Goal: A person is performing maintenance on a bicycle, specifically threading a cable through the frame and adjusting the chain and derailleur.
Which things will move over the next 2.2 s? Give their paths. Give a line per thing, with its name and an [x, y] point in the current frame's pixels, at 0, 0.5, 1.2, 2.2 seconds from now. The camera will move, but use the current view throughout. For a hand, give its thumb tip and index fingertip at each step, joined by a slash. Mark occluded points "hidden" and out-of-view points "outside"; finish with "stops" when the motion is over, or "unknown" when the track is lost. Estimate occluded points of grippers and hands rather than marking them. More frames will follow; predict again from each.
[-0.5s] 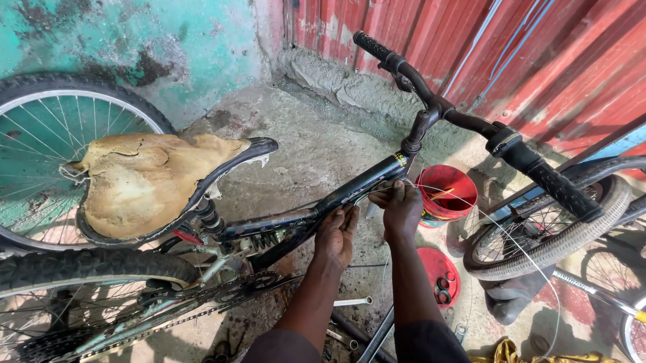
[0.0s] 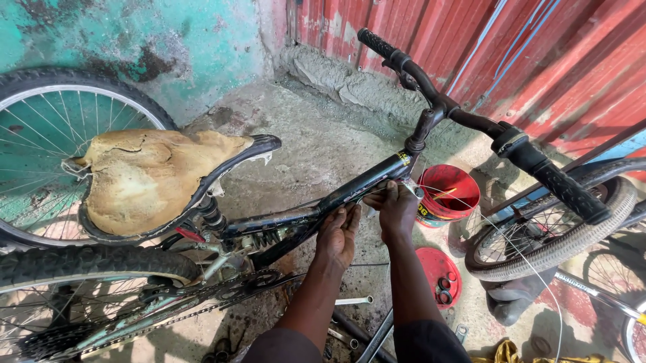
thin silver bicycle cable: [476, 210] [442, 210] [402, 199] [399, 199]
left hand: [342, 212]/[343, 206] [321, 232]/[322, 227] [271, 238]/[277, 236] [252, 242]/[255, 237]
right hand: [394, 183]/[382, 187] [381, 193]/[372, 200] [291, 228]/[288, 236] [280, 231]/[278, 241]

